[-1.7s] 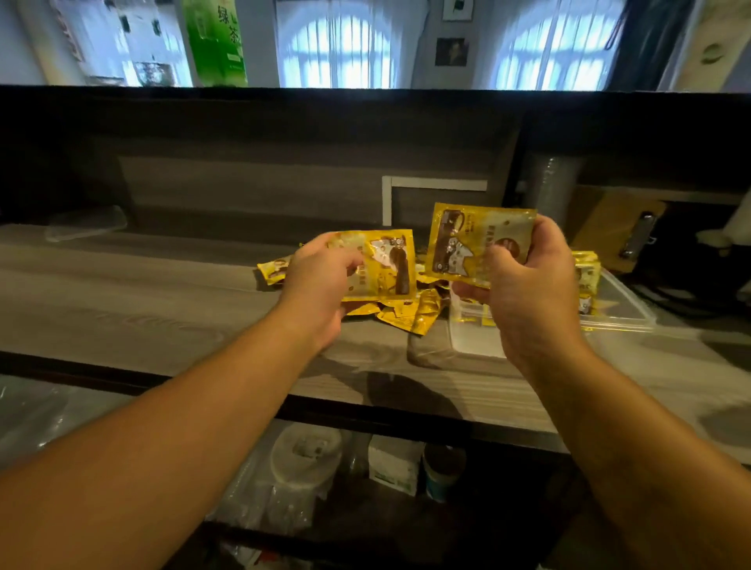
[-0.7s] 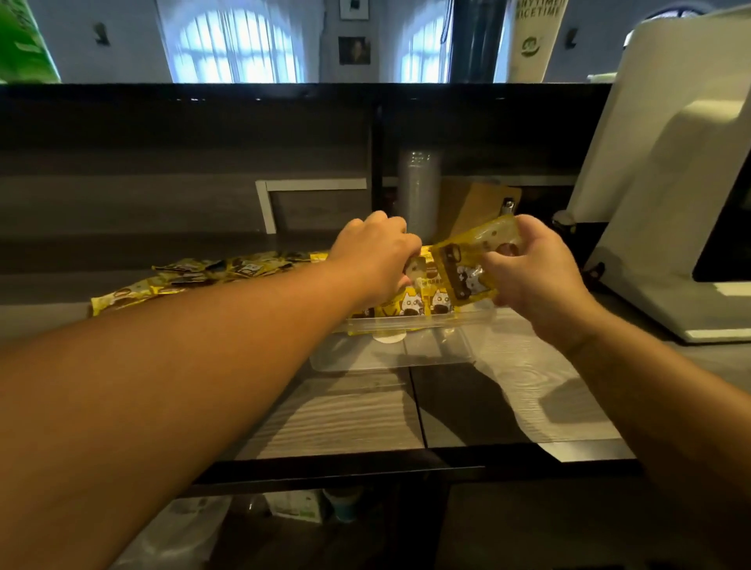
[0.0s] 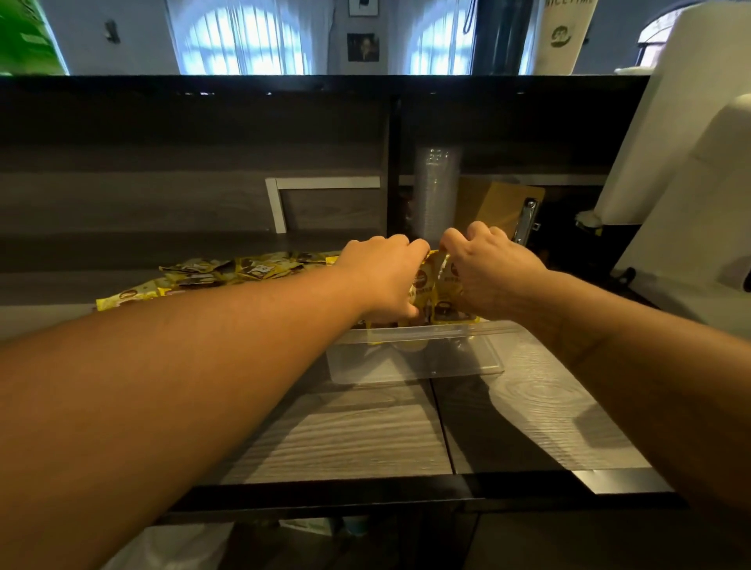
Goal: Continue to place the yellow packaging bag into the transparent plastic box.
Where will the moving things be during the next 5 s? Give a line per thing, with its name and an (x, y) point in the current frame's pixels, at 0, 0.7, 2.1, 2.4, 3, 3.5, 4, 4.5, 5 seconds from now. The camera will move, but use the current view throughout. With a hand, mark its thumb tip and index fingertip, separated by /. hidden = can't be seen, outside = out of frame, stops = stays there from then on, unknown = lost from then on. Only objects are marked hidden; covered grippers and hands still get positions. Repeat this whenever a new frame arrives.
yellow cat-print packet: hidden hidden (168, 291) (140, 279) (451, 239) (447, 261) (412, 294) (372, 306) (339, 338)
yellow cat-print packet: hidden hidden (109, 341) (78, 346) (286, 252) (361, 309) (361, 303) (324, 337) (272, 331)
left hand: (420, 311)/(425, 253) (324, 281)/(331, 221) (197, 329)/(204, 298) (166, 306)/(186, 293) (313, 240)/(320, 207) (364, 299)/(379, 240) (372, 319)/(388, 250) (362, 312)/(378, 242) (251, 346)/(250, 304)
right hand: (449, 294)/(444, 244) (344, 285)/(329, 225) (245, 269)/(235, 251) (231, 259)/(219, 241) (476, 226)/(473, 207) (472, 241)/(465, 228) (414, 282)/(403, 261) (381, 316)/(374, 259) (271, 294)/(259, 259)

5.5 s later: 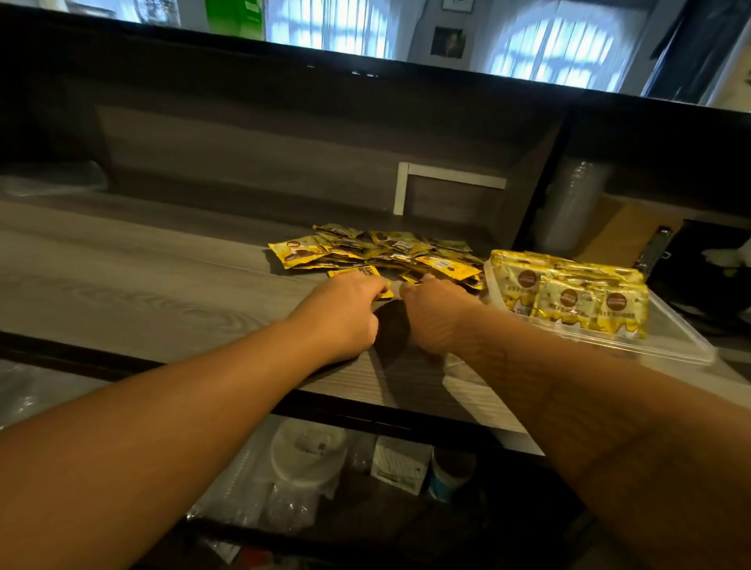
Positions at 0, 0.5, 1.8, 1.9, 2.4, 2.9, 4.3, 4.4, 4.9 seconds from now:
yellow cat-print packet: (358, 275) (325, 266) (583, 292) (584, 304) (565, 330) (554, 327) (550, 302) (551, 304) (511, 293)
yellow cat-print packet: hidden (411, 277) (745, 262) outside (719, 304) (620, 314) (598, 315) (600, 315) (554, 304)
left hand: (366, 313)/(385, 286) (334, 261)/(338, 258) (591, 281)/(607, 252) (595, 295)/(609, 267) (620, 330)/(623, 268) (576, 337)/(598, 259) (565, 322)/(559, 264) (568, 323)/(565, 253) (463, 236)/(444, 213)
right hand: (411, 335)/(404, 296) (415, 307)/(412, 295) outside outside (735, 270)/(720, 255) (618, 325)/(612, 261) (580, 338)/(570, 261) (581, 339)/(570, 258) (502, 268)/(510, 190)

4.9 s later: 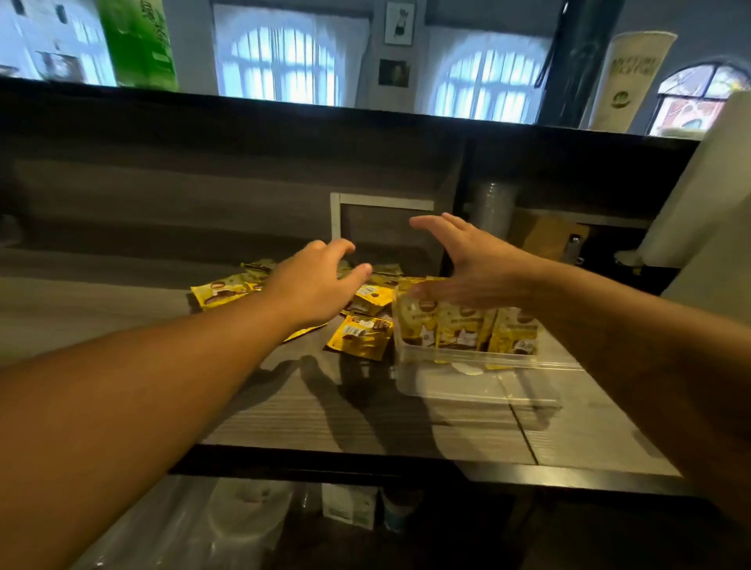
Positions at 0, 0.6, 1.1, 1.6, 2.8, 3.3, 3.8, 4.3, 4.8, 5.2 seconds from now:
yellow cat-print packet: hidden (278, 328) (251, 336) (270, 316) (567, 261) (529, 306) (484, 331) (482, 340) stops
yellow cat-print packet: (223, 291) (223, 291) (223, 287) (213, 296) (472, 274) (441, 323) (434, 327) (426, 328) stops
yellow cat-print packet: hidden hidden hidden hidden hidden hidden hidden (366, 337) (305, 358) (261, 319)
left hand: (368, 265)/(354, 244) (285, 344)/(273, 326) (237, 306)/(242, 294) (233, 321)/(234, 317) (468, 255)/(462, 236) (437, 315)/(446, 270) (434, 332)/(452, 277) (354, 326)/(350, 300) (317, 377)/(296, 340) (282, 344)/(264, 304)
right hand: (402, 294)/(406, 219) (291, 342)/(286, 288) (265, 340)/(256, 330) (296, 278)/(285, 287) (577, 254)/(593, 224) (533, 290)/(527, 271) (473, 317)/(464, 279) (408, 294)/(401, 258) (359, 300)/(347, 286) (359, 305)/(361, 301)

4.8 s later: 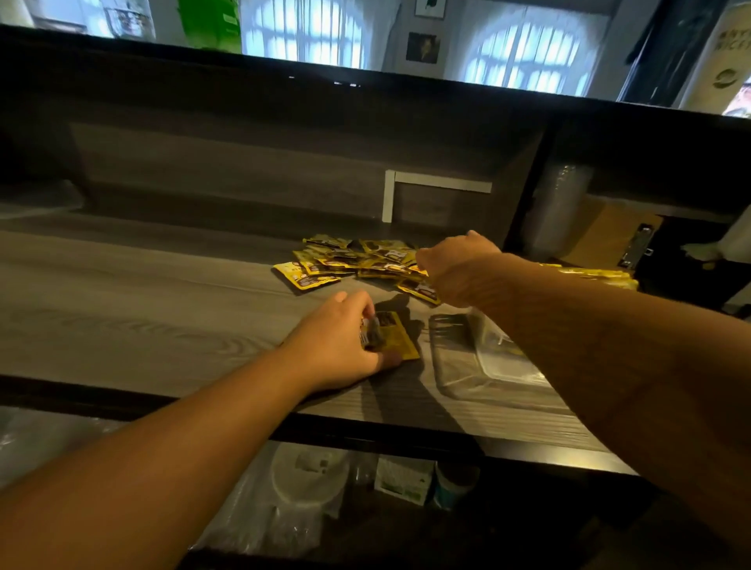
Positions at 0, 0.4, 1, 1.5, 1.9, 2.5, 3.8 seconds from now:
yellow cat-print packet: (391, 336) (349, 294) (345, 287) (416, 236) (562, 262) (556, 315) (544, 325)
yellow cat-print packet: hidden hidden (443, 244) (589, 239) (701, 264) (639, 310) (611, 334)
left hand: (407, 356)/(380, 317) (371, 321)/(351, 279) (347, 304)/(336, 271) (401, 205)/(408, 238) (559, 233)/(565, 236) (557, 307)/(548, 281) (439, 267)/(425, 238)
right hand: (439, 280)/(423, 266) (436, 286)/(434, 282) (450, 239)/(448, 219) (606, 215)/(602, 202) (733, 242)/(730, 227) (633, 287)/(625, 272) (515, 280)/(496, 228)

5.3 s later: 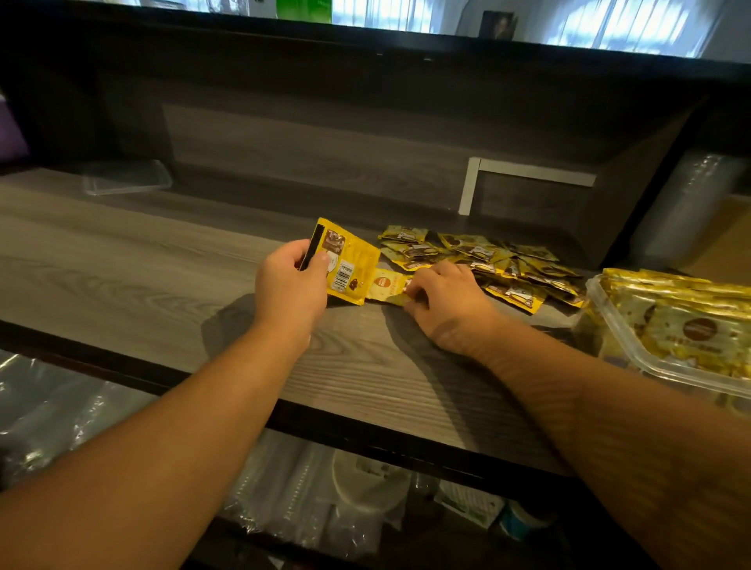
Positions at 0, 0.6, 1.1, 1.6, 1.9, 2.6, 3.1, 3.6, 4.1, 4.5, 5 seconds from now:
yellow cat-print packet: (343, 261) (369, 273) (494, 257) outside (728, 351) (668, 363) (667, 357) stops
yellow cat-print packet: (393, 287) (462, 315) (635, 260) outside outside (750, 374) (747, 380) stops
yellow cat-print packet: hidden hidden hidden hidden hidden hidden hidden hidden hidden (422, 258) (484, 278)
yellow cat-print packet: hidden hidden hidden hidden hidden hidden hidden hidden hidden (469, 256) (553, 338)
left hand: (322, 253)/(333, 247) (366, 285)/(363, 242) (481, 251)/(475, 234) (742, 235)/outside (685, 312)/(708, 300) (672, 360)/(690, 271) (562, 289)/(551, 248) (425, 292)/(417, 262) (420, 288)/(412, 253) (413, 277)/(420, 237) (477, 274)/(458, 254)
right hand: (403, 302)/(407, 289) (439, 345)/(476, 275) (620, 254)/(629, 231) outside outside (743, 356)/(749, 309) (646, 299)/(653, 263) (475, 302)/(464, 260) (479, 273)/(473, 255) (478, 282)/(472, 264) (542, 335)/(537, 322)

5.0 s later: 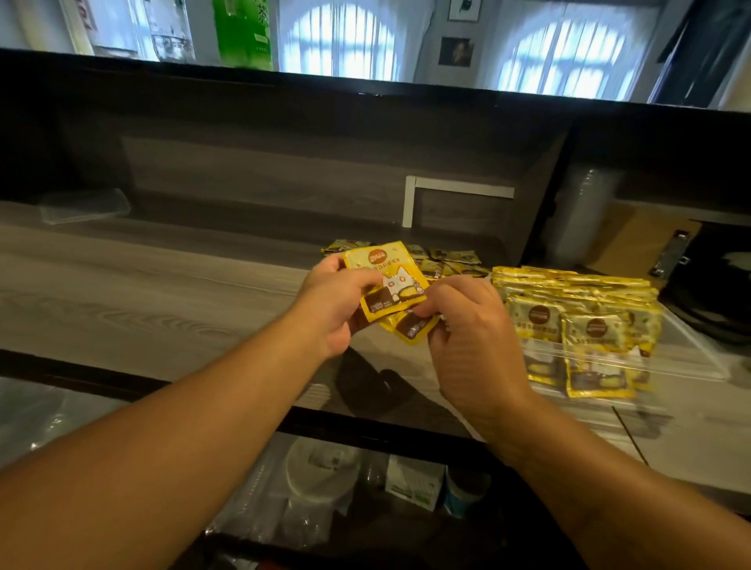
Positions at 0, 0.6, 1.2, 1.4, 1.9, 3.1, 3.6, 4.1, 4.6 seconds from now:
yellow cat-print packet: (386, 280) (467, 251) (578, 258) (576, 308) (564, 342) (548, 337) (545, 331) stops
yellow cat-print packet: (413, 320) (489, 330) (696, 283) (691, 292) (636, 337) (611, 346) stops
left hand: (381, 277)/(370, 262) (453, 244)/(443, 215) (556, 249)/(563, 209) (564, 298)/(579, 268) (564, 336)/(566, 290) (552, 355)/(572, 259) (533, 283)/(521, 230) (358, 292)/(355, 265) (356, 287)/(346, 269)
right hand: (426, 322)/(418, 311) (507, 307)/(535, 247) (696, 277)/(749, 245) (696, 289)/(735, 241) (644, 322)/(638, 299) (591, 349)/(572, 266) (527, 277)/(533, 229) (378, 291)/(377, 254) (380, 296)/(370, 267)

